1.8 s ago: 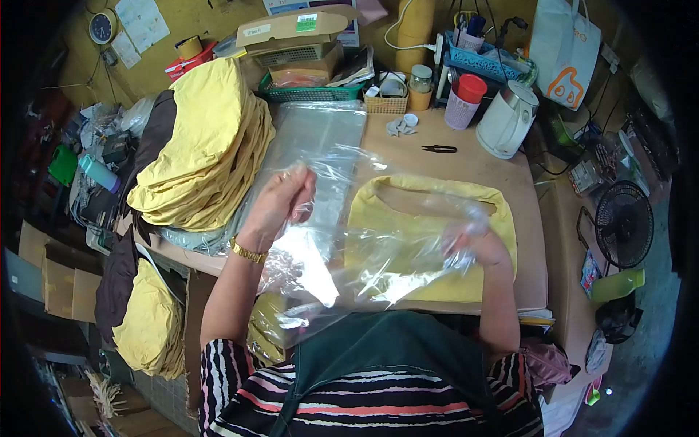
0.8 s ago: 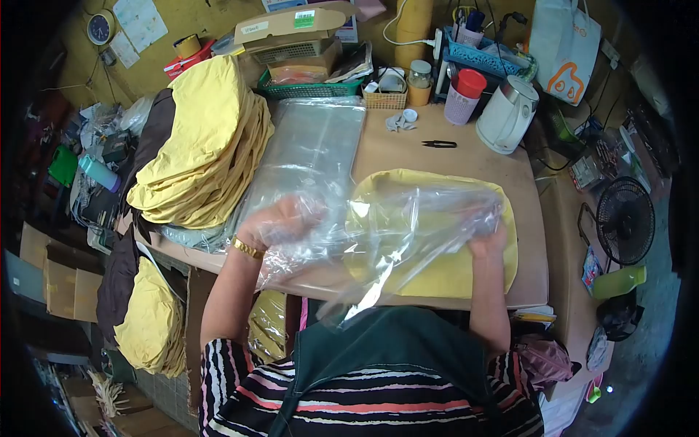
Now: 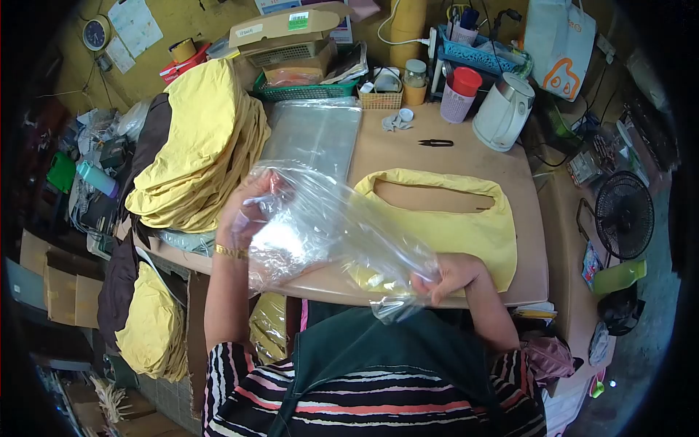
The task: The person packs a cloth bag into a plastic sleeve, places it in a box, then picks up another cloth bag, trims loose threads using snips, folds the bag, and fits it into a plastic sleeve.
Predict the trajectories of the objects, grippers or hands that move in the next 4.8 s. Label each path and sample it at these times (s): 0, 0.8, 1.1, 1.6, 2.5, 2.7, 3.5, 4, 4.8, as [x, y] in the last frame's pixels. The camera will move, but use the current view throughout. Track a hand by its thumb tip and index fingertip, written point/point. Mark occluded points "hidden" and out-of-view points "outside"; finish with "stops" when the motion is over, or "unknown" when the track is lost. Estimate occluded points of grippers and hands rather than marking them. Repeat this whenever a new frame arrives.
yellow cloth shoulder bag: [435, 235] [435, 235] [435, 235] [446, 231] [439, 216] [440, 228] [447, 177] [356, 148] [397, 195]
clear plastic sleeve: [344, 235] [400, 258] [321, 109] [396, 132] [443, 167] [400, 172] [323, 152] [362, 147] [383, 204]
left hand: [266, 167]/[276, 171] [278, 304]/[310, 283] [230, 195]/[252, 170] [419, 241]/[403, 212] [416, 266]/[396, 210] [379, 256]/[363, 224] [276, 207]/[287, 147] [401, 223]/[438, 181] [402, 304]/[433, 267]
right hand: [438, 279]/[423, 271] [535, 240]/[510, 223] [451, 216]/[460, 181] [454, 263]/[477, 240] [474, 256]/[463, 236] [446, 194]/[448, 188] [488, 169]/[476, 155] [394, 159]/[391, 140] [386, 175]/[381, 137]

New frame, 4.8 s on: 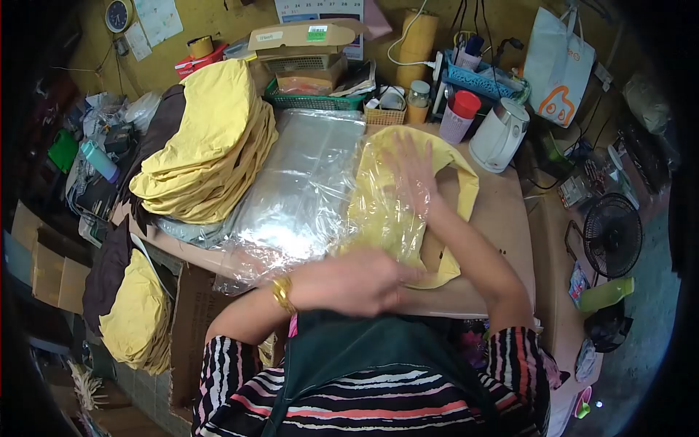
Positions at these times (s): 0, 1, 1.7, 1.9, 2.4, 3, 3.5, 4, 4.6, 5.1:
yellow cloth shoulder bag: [395, 202] [386, 251] [462, 254] [458, 238] [464, 234] [455, 232] [456, 223] [454, 223] [431, 244] [424, 233]
clear plastic sleeve: [382, 208] [370, 245] [459, 267] [454, 253] [461, 250] [449, 249] [450, 240] [450, 240] [439, 260] [435, 249]
left hand: [397, 297]/[428, 263] [440, 179]/[437, 176] [391, 288]/[371, 237] [409, 269]/[384, 239] [409, 272]/[410, 261] [389, 219]/[392, 215] [407, 269]/[411, 259] [396, 245]/[401, 243] [388, 261]/[389, 251] [387, 267]/[390, 266]
right hand: [386, 185]/[384, 148] [350, 234]/[347, 203] [421, 242]/[417, 216] [426, 204]/[438, 185] [411, 212]/[422, 192] [396, 197]/[395, 195] [398, 175]/[400, 170] [407, 200]/[410, 179] [411, 234]/[412, 209] [428, 196]/[441, 178]

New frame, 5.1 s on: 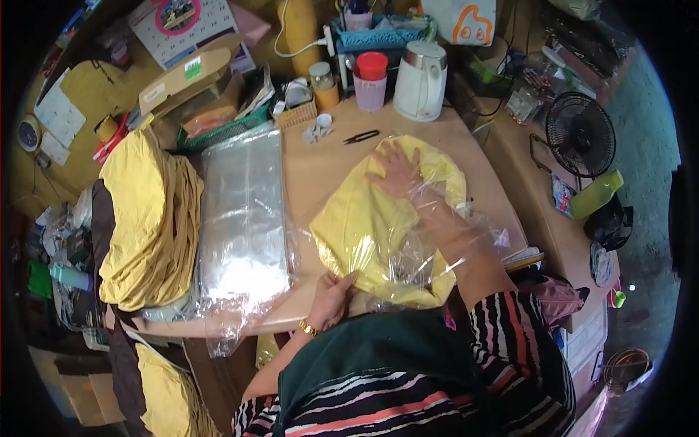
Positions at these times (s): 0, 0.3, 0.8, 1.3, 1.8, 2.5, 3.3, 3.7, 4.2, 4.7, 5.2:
yellow cloth shoulder bag: [377, 219] [368, 222] [314, 204] [284, 223] [309, 224] [276, 236] [287, 232] [286, 225] [293, 236] [293, 241] [294, 246]
clear plastic sleeve: [395, 229] [389, 234] [348, 217] [319, 225] [339, 225] [315, 222] [335, 215] [332, 216] [342, 225] stops
left hand: [352, 270]/[355, 267] [340, 258]/[345, 254] [255, 235]/[269, 227] [237, 280]/[250, 272] [268, 260]/[277, 262] [220, 243]/[220, 234] [269, 198]/[249, 183] [237, 170]/[230, 189] [270, 197]/[250, 179] unknown
right hand: [368, 177]/[375, 153] [373, 160]/[394, 138] [314, 177]/[318, 149] [355, 215]/[343, 197] [401, 277]/[381, 257] [347, 257]/[351, 199] [410, 224]/[416, 200] [395, 153]/[412, 146] [443, 234]/[441, 236] [434, 176]/[442, 147] [431, 198]/[457, 180]

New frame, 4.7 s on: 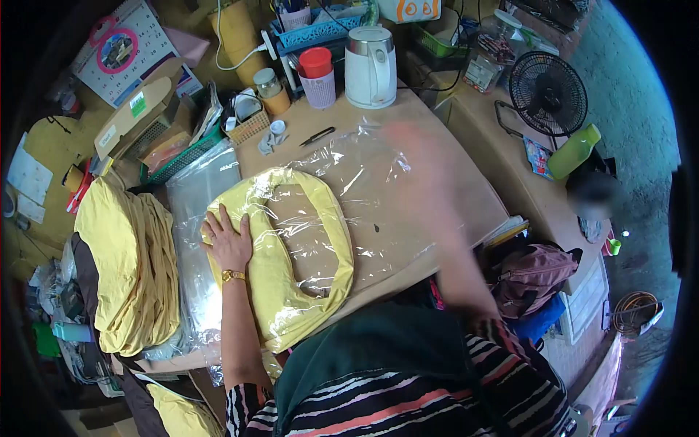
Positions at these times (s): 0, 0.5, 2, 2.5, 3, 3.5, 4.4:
yellow cloth shoulder bag: [265, 260] [268, 263] [234, 277] stops
clear plastic sleeve: [309, 236] [310, 238] [290, 262] [260, 254] [240, 245] [264, 254] [262, 264]
right hand: [390, 170]/[394, 137] [397, 188]/[422, 164] [326, 156]/[331, 170] [391, 168]/[390, 162] [389, 107]/[391, 116] [310, 155]/[310, 152] [294, 158]/[287, 171]

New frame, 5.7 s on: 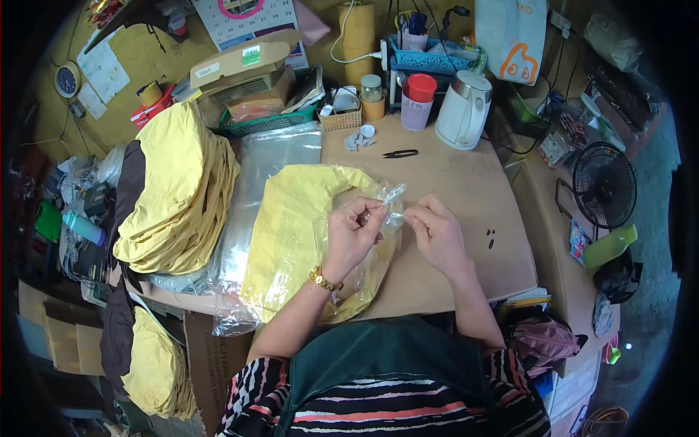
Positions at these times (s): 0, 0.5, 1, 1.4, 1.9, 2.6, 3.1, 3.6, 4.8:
yellow cloth shoulder bag: [304, 238] [304, 238] [304, 238] [304, 238] [304, 238] [346, 180] [371, 228] [418, 226] [419, 227]
clear plastic sleeve: [325, 238] [327, 238] [328, 238] [327, 239] [330, 240] [309, 159] [339, 232] [368, 228] [379, 232]
left hand: [385, 209]/[383, 211] [393, 223]/[395, 216] [398, 232]/[399, 224] [399, 232]/[397, 221] [397, 233]/[395, 233] [203, 73]/[181, 62] [272, 224]/[275, 218] [260, 193]/[259, 195] [344, 222]/[338, 221]
right hand: [409, 224]/[409, 216] [405, 215]/[402, 212] [410, 223]/[406, 216] [412, 229]/[409, 229] [418, 211]/[418, 218] [438, 208]/[422, 196] [357, 169]/[361, 161] [407, 190]/[414, 170] [408, 189]/[416, 169]

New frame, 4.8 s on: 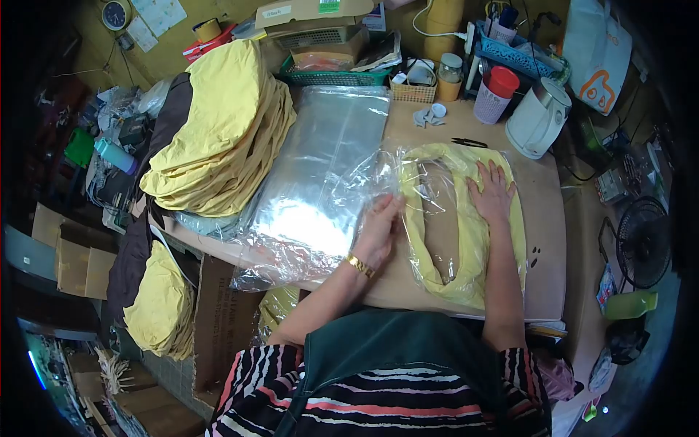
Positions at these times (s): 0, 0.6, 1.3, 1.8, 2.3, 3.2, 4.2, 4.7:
yellow cloth shoulder bag: [472, 224] hidden hidden [471, 224] [473, 224] [467, 227] [465, 219] [203, 263]
clear plastic sleeve: [431, 219] [434, 225] [416, 221] [413, 220] [411, 215] [426, 222] [427, 231] [190, 289]
left hand: [401, 199]/[393, 196] [371, 223]/[379, 209] [319, 229]/[309, 236] [300, 171]/[284, 162] [319, 153]/[318, 163] [400, 187]/[390, 161] [335, 208]/[321, 177] [187, 347]/[182, 340]

